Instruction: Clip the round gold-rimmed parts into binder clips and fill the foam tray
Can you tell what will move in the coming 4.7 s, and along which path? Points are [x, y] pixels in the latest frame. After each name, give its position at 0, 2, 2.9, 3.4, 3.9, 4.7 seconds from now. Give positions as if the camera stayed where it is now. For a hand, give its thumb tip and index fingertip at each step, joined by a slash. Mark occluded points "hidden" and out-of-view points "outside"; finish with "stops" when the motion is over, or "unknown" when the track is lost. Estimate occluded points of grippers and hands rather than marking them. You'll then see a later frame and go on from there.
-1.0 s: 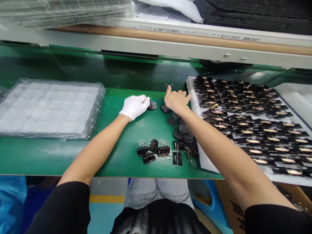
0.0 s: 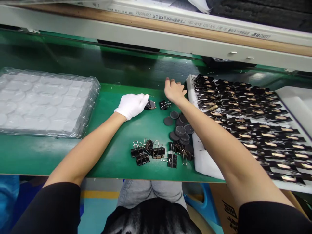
gold-rimmed round part with binder clips: [156, 105] [154, 103] [168, 109] [165, 109] [165, 139] [201, 150]
left hand: [147, 97]/[141, 103] [146, 92]/[150, 99] [173, 99]/[154, 109] [176, 97]/[161, 112] [192, 155]/[180, 143] [226, 164]/[215, 152]
right hand: [167, 77]/[167, 85] [188, 61]/[172, 74] [181, 111]/[180, 107] [182, 108]/[177, 108] [227, 179]/[254, 170] [236, 184]/[247, 177]

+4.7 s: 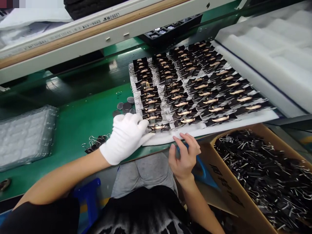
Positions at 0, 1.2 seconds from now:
white foam tray filled with clipped parts: [193, 91] [184, 94]
left hand: [150, 133]/[141, 127] [119, 139]/[104, 125]
right hand: [173, 146]/[173, 137] [167, 146]/[170, 135]

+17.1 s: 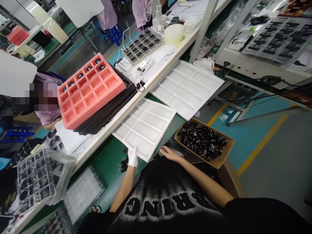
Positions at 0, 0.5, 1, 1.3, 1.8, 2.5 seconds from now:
white foam compartment tray: [144, 127] [153, 124] [154, 121] [153, 119] [147, 119] [147, 119]
left hand: [136, 143]/[136, 143] [141, 146]/[138, 145] [155, 161]/[154, 152] [153, 161]/[154, 150] [166, 165]/[165, 154] [173, 175]/[176, 172]
right hand: [160, 149]/[161, 149] [163, 144]/[164, 144] [181, 177]/[183, 176] [184, 194]/[186, 193] [187, 216]/[189, 216] [183, 180]/[190, 179]

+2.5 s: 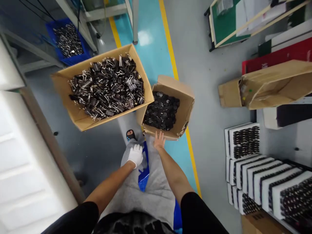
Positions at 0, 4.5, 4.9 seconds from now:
handful of black round discs: hidden [32, 217] [22, 223]
left hand: [142, 154]/[143, 146] outside outside/[39, 233]
right hand: [154, 142]/[156, 132] [14, 201]/[16, 187] [50, 180]/[39, 175]

